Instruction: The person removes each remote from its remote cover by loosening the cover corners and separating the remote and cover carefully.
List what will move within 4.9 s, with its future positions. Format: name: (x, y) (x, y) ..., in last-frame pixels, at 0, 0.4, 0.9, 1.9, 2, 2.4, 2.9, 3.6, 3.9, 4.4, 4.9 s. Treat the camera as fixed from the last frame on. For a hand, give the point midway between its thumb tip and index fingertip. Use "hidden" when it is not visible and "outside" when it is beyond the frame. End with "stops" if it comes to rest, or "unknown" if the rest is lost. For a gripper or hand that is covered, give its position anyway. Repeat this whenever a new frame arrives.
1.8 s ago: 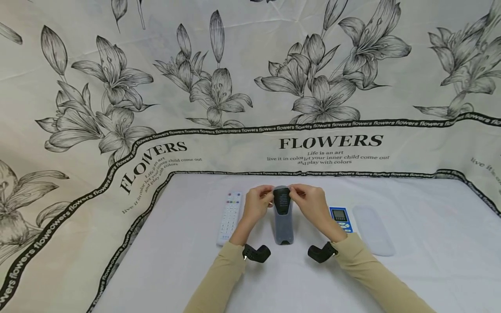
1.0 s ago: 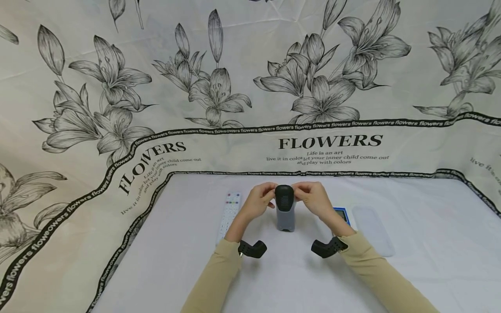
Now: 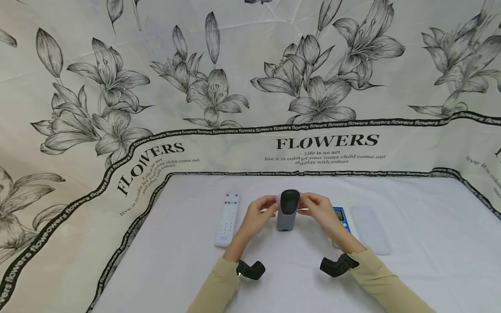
left hand: (286, 201) (283, 202) (283, 205) (282, 208) (282, 209) (281, 213) (281, 215) (282, 217) stops
right hand: (306, 195) (302, 201) (301, 205) (302, 207) (302, 207) (301, 210) (301, 213) stops

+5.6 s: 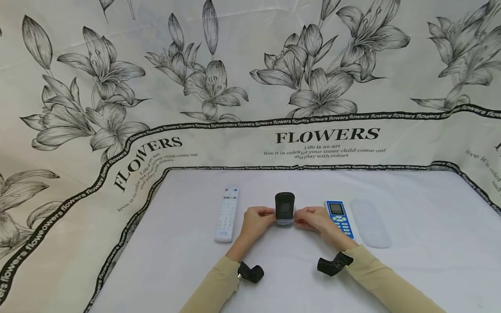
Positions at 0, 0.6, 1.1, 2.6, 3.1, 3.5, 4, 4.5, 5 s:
black remote control: (284, 210) (284, 219) (279, 232) (282, 234) (281, 229) (280, 227) (284, 226) stops
translucent silicone remote cover: (284, 223) (285, 212) (282, 216) (283, 207) (283, 204) (281, 207) (285, 208) stops
right hand: (300, 215) (298, 219) (297, 222) (298, 209) (299, 205) (300, 201) (297, 195) (298, 192) (297, 191)

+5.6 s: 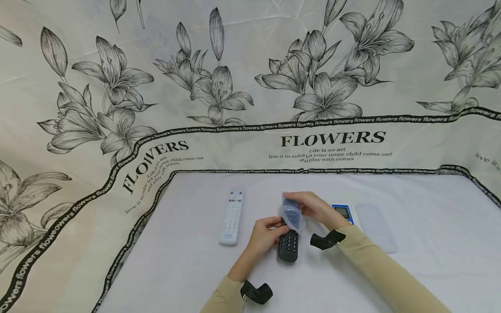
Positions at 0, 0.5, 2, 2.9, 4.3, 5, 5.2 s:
black remote control: (290, 230) (291, 231) (288, 224) (292, 230) (289, 232) (280, 221) (280, 222)
translucent silicone remote cover: (292, 211) (293, 212) (289, 203) (295, 199) (295, 193) stops
left hand: (294, 223) (295, 224) (292, 217) (297, 222) (293, 224) (285, 215) (284, 214)
right hand: (292, 195) (293, 194) (299, 191) (304, 185) stops

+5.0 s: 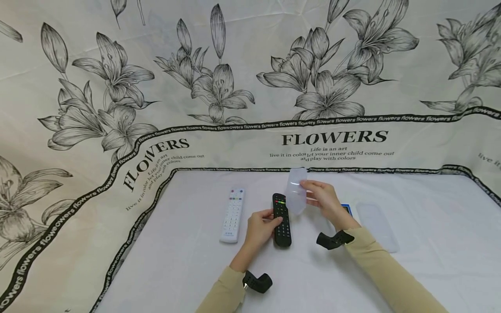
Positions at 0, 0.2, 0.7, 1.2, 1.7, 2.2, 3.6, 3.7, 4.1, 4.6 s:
left hand: (286, 214) (285, 213) (283, 213) (282, 213) (297, 208) (296, 205) (298, 203) stops

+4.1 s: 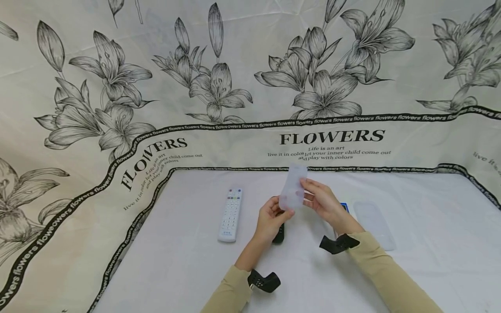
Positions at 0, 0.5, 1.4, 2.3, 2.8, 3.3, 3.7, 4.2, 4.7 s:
translucent silicone remote cover: (294, 189) (295, 188) (298, 189) (301, 199) (302, 214) (302, 221) (303, 221) (297, 219) (297, 219)
left hand: (298, 205) (299, 204) (299, 206) (298, 210) (301, 222) (300, 227) (297, 225) (283, 217) (261, 204)
right hand: (307, 181) (308, 181) (312, 179) (314, 184) (315, 200) (314, 206) (315, 203) (307, 203) (281, 200)

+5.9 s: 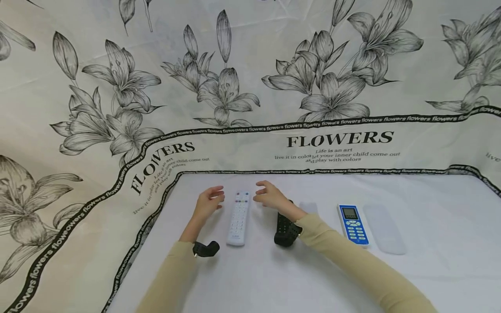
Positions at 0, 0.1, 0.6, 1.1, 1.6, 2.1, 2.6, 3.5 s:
left hand: (231, 191) (233, 192) (239, 199) (242, 204) stops
right hand: (263, 190) (262, 191) (257, 198) (256, 204) (254, 208) (254, 206) stops

